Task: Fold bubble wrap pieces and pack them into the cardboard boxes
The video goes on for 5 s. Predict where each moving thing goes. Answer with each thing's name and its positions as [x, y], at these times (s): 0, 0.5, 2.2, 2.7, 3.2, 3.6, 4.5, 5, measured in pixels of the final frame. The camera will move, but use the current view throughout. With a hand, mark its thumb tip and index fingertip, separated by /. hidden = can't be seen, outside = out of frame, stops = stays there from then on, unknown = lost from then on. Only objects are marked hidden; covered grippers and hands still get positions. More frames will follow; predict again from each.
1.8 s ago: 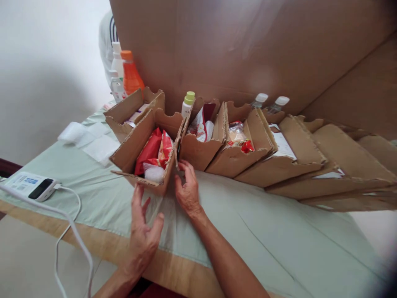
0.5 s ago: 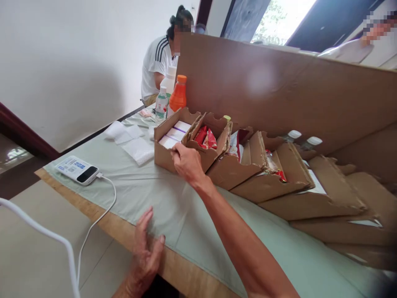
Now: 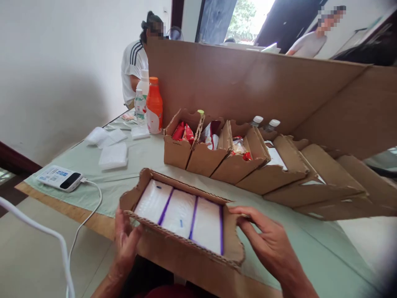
cardboard box with white and purple packs: [182, 219] [232, 207] [237, 190] stops
clear bubble wrap sheet: [114, 156] [114, 156] [114, 156] [145, 192] [203, 259] [233, 268] [229, 273] [213, 266]
left hand: [139, 220]/[126, 201] [177, 205]/[172, 192] [170, 172]/[167, 166] unknown
right hand: [238, 216]/[228, 215] [275, 216]/[267, 203] [268, 214]/[260, 212] [251, 223]/[250, 220] [229, 273]/[230, 233] [272, 273]/[260, 271] outside/[254, 294] [222, 252]/[214, 234]

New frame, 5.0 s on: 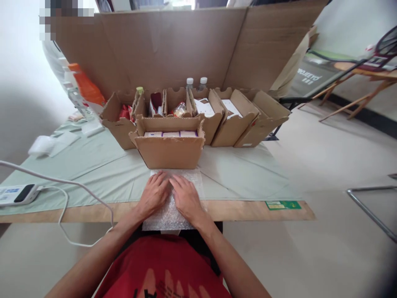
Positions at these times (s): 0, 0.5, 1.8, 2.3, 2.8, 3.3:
clear bubble wrap sheet: [172, 201] [175, 199] [180, 192] stops
left hand: [164, 188]/[170, 179] [165, 194]/[168, 180] [154, 191]/[154, 192] [154, 193]/[153, 185] [155, 191]/[154, 193] [148, 181]/[149, 184]
right hand: [176, 189]/[170, 181] [207, 222]/[208, 201] [206, 201]/[209, 191] [193, 198]/[188, 194] [197, 190]/[199, 193] [207, 192]/[210, 185]

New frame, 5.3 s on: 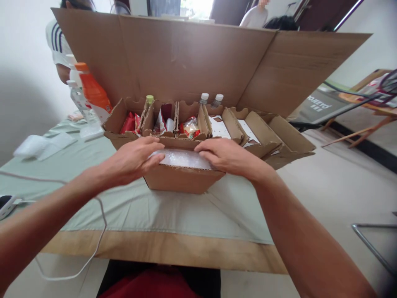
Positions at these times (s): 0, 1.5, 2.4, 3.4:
cardboard box with white and purple packs: [182, 170] [141, 188] [79, 139] [90, 137]
clear bubble wrap sheet: [181, 159] [77, 129] stops
left hand: [163, 157]/[163, 156] [107, 205]/[89, 181] [92, 166]/[64, 155] [112, 192]/[120, 186]
right hand: [203, 152]/[197, 157] [167, 194]/[180, 167] [127, 190]/[120, 186] [111, 239]/[110, 222]

